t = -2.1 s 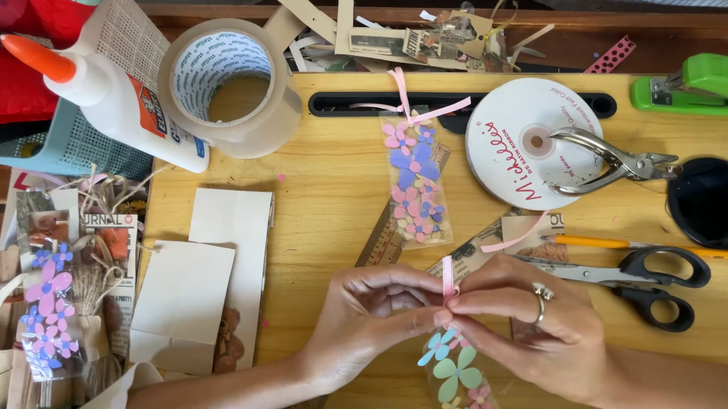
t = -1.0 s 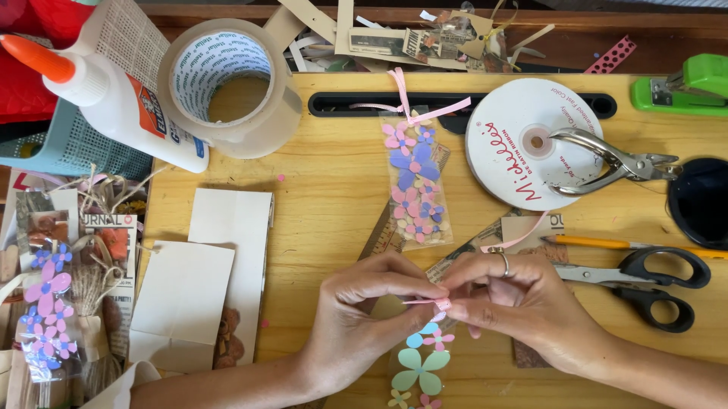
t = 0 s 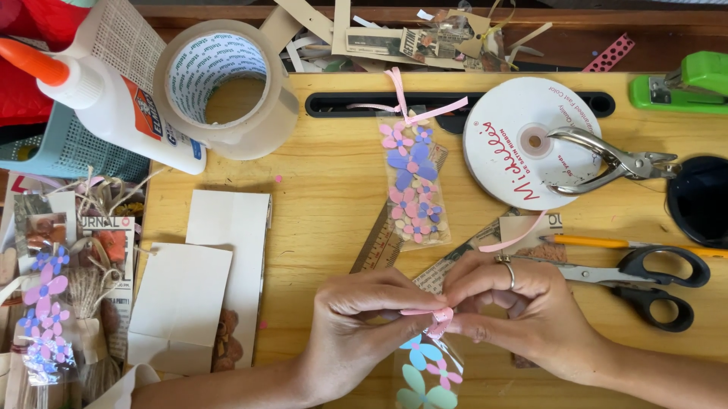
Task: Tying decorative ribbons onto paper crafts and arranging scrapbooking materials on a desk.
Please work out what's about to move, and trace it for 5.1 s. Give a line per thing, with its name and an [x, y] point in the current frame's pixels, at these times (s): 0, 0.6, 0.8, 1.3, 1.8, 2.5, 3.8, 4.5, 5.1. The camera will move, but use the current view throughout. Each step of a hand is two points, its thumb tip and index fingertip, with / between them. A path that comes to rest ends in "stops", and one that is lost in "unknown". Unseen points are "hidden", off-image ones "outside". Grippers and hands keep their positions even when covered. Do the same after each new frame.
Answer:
clear bookmark with green, blue and pink flowers: [427, 389] [424, 386] [427, 368] [419, 350] [456, 372] [461, 348] [436, 381] [427, 367] [400, 345]
short pink satin ribbon: [440, 316] [446, 314] [446, 300] [447, 293] [448, 287] [442, 291] [453, 323] [445, 305] [437, 292]
left hand: [440, 322]/[442, 306] [436, 316]/[444, 297] [427, 303]/[440, 281] [410, 298]/[428, 301] [407, 295]/[422, 300] [407, 287]/[417, 288] [453, 332]/[451, 318] [449, 323]/[451, 313] [421, 295]/[443, 289]
right hand: [453, 325]/[443, 308] [457, 307]/[453, 302] [461, 294]/[457, 286] [461, 287]/[465, 275] [482, 251]/[485, 243] [462, 285]/[446, 283] [465, 290]/[453, 288] [459, 294]/[447, 288] [456, 293]/[448, 287]

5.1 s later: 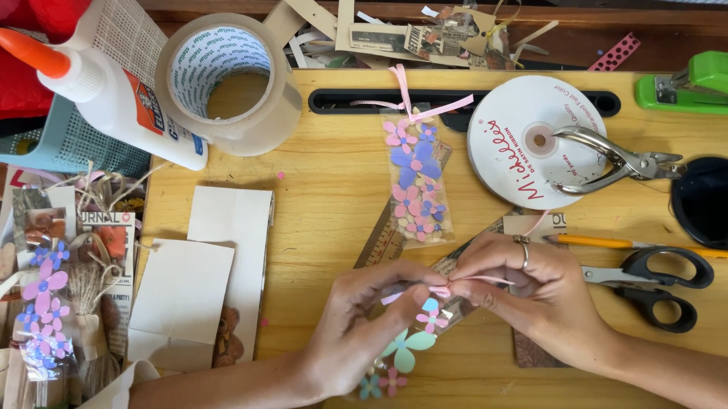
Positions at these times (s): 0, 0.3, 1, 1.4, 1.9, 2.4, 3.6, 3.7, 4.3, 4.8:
clear bookmark with green, blue and pink flowers: [404, 343] [401, 354] [433, 364] [456, 344] [456, 336] [444, 329] [449, 343] [439, 341] [423, 372] [392, 364]
short pink satin ribbon: [441, 290] [445, 291] [452, 301] [456, 278] [460, 273] [463, 264] [461, 270] [457, 274] [452, 297] [453, 308]
left hand: [426, 292]/[447, 287] [449, 304]/[456, 304] [439, 299]/[463, 308] [443, 302]/[433, 297] [435, 297]/[442, 281] [425, 288]/[428, 279] [465, 352]/[460, 285] [459, 325]/[436, 261] [441, 304]/[420, 271] [438, 309]/[419, 259]
right hand: [460, 291]/[452, 285] [458, 290]/[439, 283] [470, 283]/[453, 284] [472, 267]/[459, 263] [479, 259]/[466, 258] [478, 251]/[461, 248] [471, 267]/[458, 266] [472, 271]/[461, 262] [473, 295]/[452, 284] [477, 312]/[463, 314]

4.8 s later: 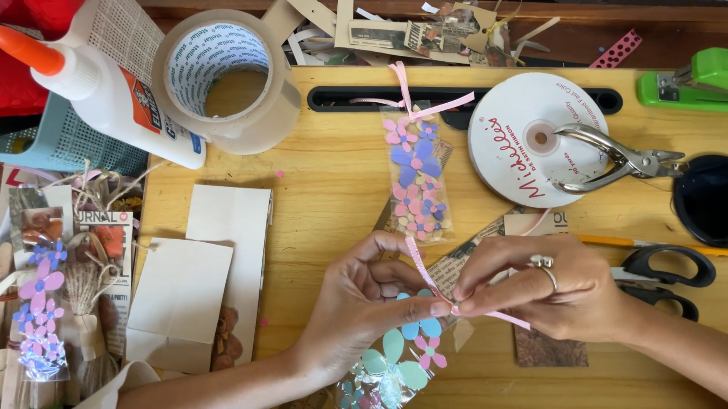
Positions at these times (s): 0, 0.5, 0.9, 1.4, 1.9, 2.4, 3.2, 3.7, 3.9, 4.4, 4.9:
clear bookmark with green, blue and pink flowers: [392, 365] [387, 363] [396, 356] [400, 327] [400, 354] [411, 342] [417, 364] [415, 369] [416, 352] [428, 377] [427, 384]
short pink satin ribbon: [454, 308] [454, 305] [453, 304] [455, 307] [428, 304] [454, 278] [453, 292] [456, 294] [438, 272] [452, 288] [445, 300]
left hand: [439, 309]/[420, 259] [442, 311]/[421, 271] [449, 314]/[437, 281] [443, 324]/[446, 307] [445, 306]/[429, 278] [442, 292]/[434, 289] [448, 310]/[451, 297] [447, 309]/[450, 299] [430, 286]/[434, 279] [444, 309]/[449, 292] [452, 321]/[462, 310]
right hand: [478, 312]/[464, 314] [469, 301]/[467, 295] [465, 294]/[465, 295] [466, 292]/[454, 292] [444, 322]/[441, 271] [475, 283]/[472, 269] [466, 288]/[465, 283] [471, 280]/[468, 270] [448, 291]/[435, 272] [461, 279]/[456, 276] [461, 293]/[457, 276]

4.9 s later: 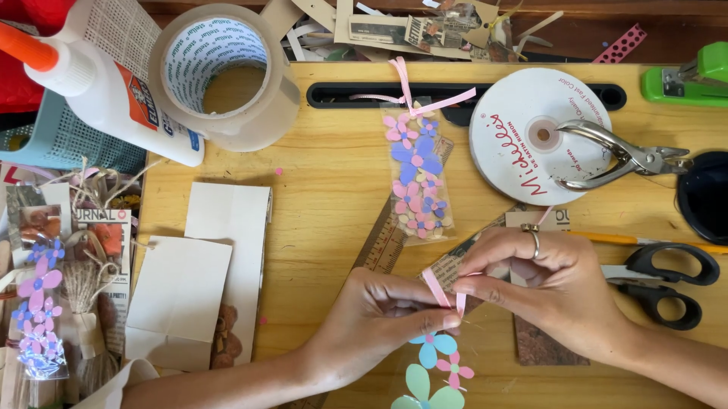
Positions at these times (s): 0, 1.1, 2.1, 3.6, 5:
clear bookmark with green, blue and pink flowers: [430, 386] [491, 338] [501, 336] [432, 342] [408, 345]
short pink satin ribbon: [448, 301] [433, 270] [456, 261] [439, 265] [434, 273]
left hand: [455, 322]/[465, 311] [438, 286]/[438, 274] [452, 316]/[439, 269] [427, 276]/[433, 273] [440, 291]/[439, 279]
right hand: [464, 293]/[460, 277] [449, 303]/[431, 289] [467, 266]/[454, 266] [471, 285]/[501, 242] [469, 297]/[457, 281]

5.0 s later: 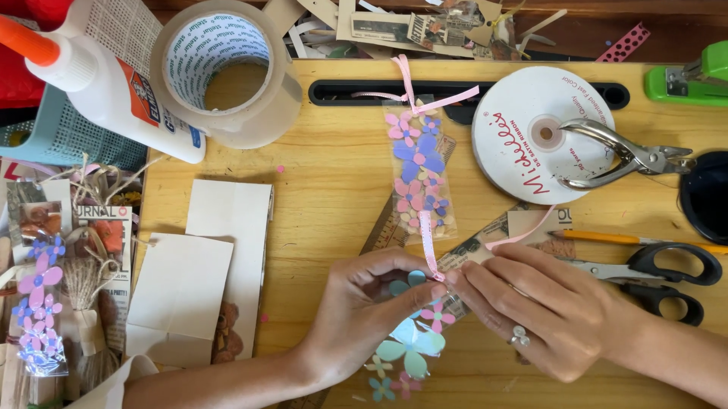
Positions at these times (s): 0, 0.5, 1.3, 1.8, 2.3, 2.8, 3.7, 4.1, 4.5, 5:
clear bookmark with green, blue and pink flowers: [409, 345] [412, 354] [411, 350] [410, 355] [400, 345] [405, 361] [425, 356] [417, 346] [408, 349] [444, 340]
short pink satin ribbon: [436, 273] [444, 284] [451, 294] [449, 283] [438, 278] [446, 290] [444, 272] [434, 272] [437, 282] [445, 309]
left hand: [442, 291]/[440, 279] [449, 304]/[454, 292] [432, 302]/[452, 286] [441, 290]/[449, 281] [439, 283]/[442, 288] [449, 304]/[455, 316] [431, 278]/[442, 267] [428, 274]/[434, 269] [434, 285]/[441, 279] [442, 304]/[451, 293]
right hand: [470, 297]/[459, 281] [462, 308]/[460, 290] [467, 290]/[470, 297] [472, 292]/[483, 309] [462, 292]/[453, 281] [459, 313]/[450, 303] [459, 296]/[441, 254] [453, 288]/[459, 279] [439, 307]/[455, 287] [452, 300]/[459, 284]

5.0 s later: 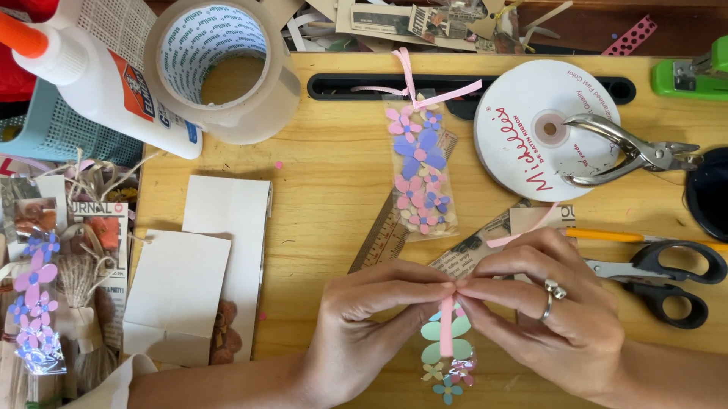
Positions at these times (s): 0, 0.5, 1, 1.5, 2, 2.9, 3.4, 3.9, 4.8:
clear bookmark with green, blue and pink flowers: [446, 341] [433, 357] [395, 362] [441, 366] [429, 392] [408, 393] [394, 406] [395, 342] [414, 326]
short pink satin ribbon: [447, 309] [446, 299] [444, 286] [433, 298] [440, 321] [414, 320] [411, 313] [423, 256] [460, 236]
left hand: [444, 304]/[453, 293] [443, 296]/[443, 303] [445, 299]/[450, 299] [455, 312]/[471, 305] [462, 335]/[462, 353] [447, 336]/[438, 360] [450, 322]/[448, 357] [458, 272]/[424, 296] [466, 255]/[429, 300]
right hand: [454, 300]/[461, 284] [461, 307]/[451, 308] [451, 335]/[441, 321] [455, 310]/[454, 288] [447, 332]/[431, 297] [430, 334]/[427, 322] [431, 334]/[414, 309] [445, 272]/[435, 260] [476, 206]/[477, 201]

